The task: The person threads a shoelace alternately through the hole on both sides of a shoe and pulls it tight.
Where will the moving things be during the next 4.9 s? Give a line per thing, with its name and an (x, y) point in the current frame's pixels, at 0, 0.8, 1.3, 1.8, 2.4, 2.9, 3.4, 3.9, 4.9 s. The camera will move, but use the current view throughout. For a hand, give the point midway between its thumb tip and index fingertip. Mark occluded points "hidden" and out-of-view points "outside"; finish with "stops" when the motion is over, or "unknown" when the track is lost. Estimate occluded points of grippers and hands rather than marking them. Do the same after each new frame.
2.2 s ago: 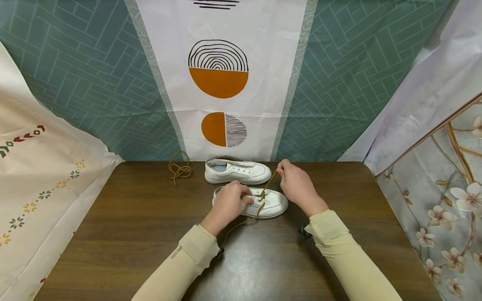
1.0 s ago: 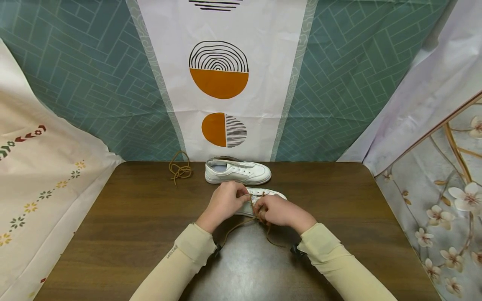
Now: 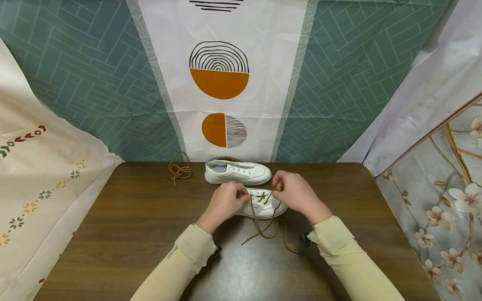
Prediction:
right hand: (273, 190) (284, 175) (301, 148) (291, 156) (267, 186) (265, 194) (269, 184) (264, 182) (261, 187)

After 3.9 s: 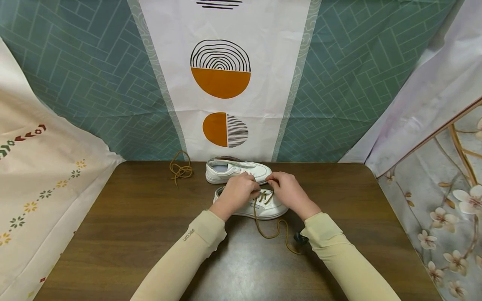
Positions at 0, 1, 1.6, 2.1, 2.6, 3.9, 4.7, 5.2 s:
left hand: (255, 192) (255, 192) (252, 191) (252, 192) (254, 190) (241, 194) (243, 174) (239, 171)
right hand: (265, 182) (263, 187) (261, 187) (260, 188) (262, 188) (266, 203) stops

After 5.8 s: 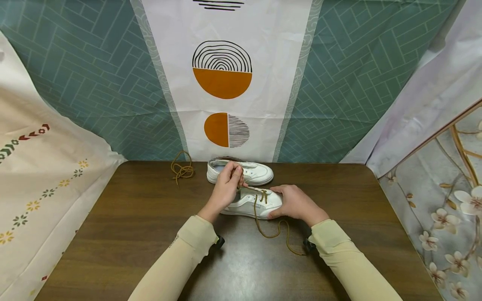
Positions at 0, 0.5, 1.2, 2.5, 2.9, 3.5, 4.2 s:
brown shoelace: (258, 198) (258, 197) (258, 197) (265, 198) (266, 193) (268, 197) (269, 198)
left hand: (240, 171) (240, 172) (220, 178) (236, 179) (246, 187) (250, 189) (252, 189)
right hand: (267, 203) (267, 203) (277, 203) (301, 172) (321, 146) (307, 154) (297, 157)

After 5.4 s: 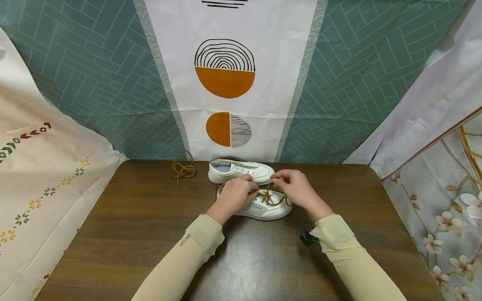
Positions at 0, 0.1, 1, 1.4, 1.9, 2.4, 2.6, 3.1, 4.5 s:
right hand: (270, 180) (272, 178) (269, 189) (270, 195) (267, 187) (265, 180) (263, 183) (260, 191) (256, 185)

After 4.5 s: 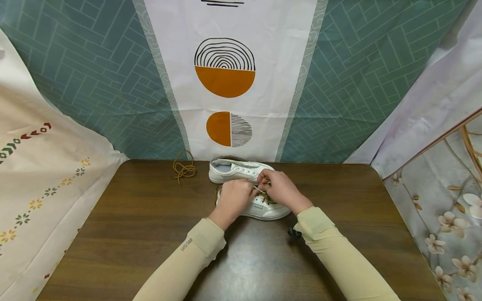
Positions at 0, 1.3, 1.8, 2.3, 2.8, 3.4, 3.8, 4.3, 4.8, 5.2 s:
brown shoelace: (267, 198) (265, 195) (257, 190) (249, 192) (248, 191) (249, 192) (249, 191) (253, 192) (253, 191) (252, 188)
left hand: (250, 193) (239, 192) (242, 171) (217, 162) (210, 162) (211, 171) (224, 174) (236, 195) (237, 194) (241, 192)
right hand: (257, 185) (277, 190) (269, 198) (267, 203) (267, 202) (264, 199) (259, 196) (259, 198) (258, 196) (258, 193)

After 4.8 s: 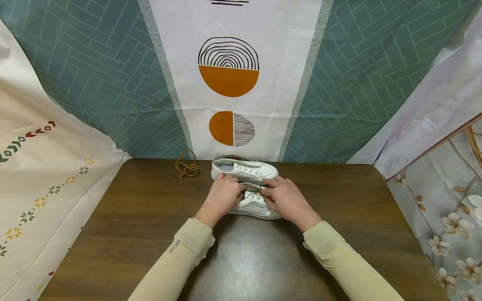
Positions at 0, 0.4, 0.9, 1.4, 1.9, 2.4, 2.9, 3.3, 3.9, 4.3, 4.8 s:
brown shoelace: (255, 191) (254, 188) (257, 190) (257, 190) (258, 189) (267, 184) (261, 196) (267, 193) stops
left hand: (240, 193) (244, 191) (246, 192) (247, 189) (246, 187) (262, 183) (255, 171) (256, 190) (260, 187) (253, 193) (255, 197)
right hand: (260, 196) (261, 193) (260, 191) (261, 191) (266, 188) (266, 169) (256, 190) (271, 191) (256, 189) (267, 194) (267, 205)

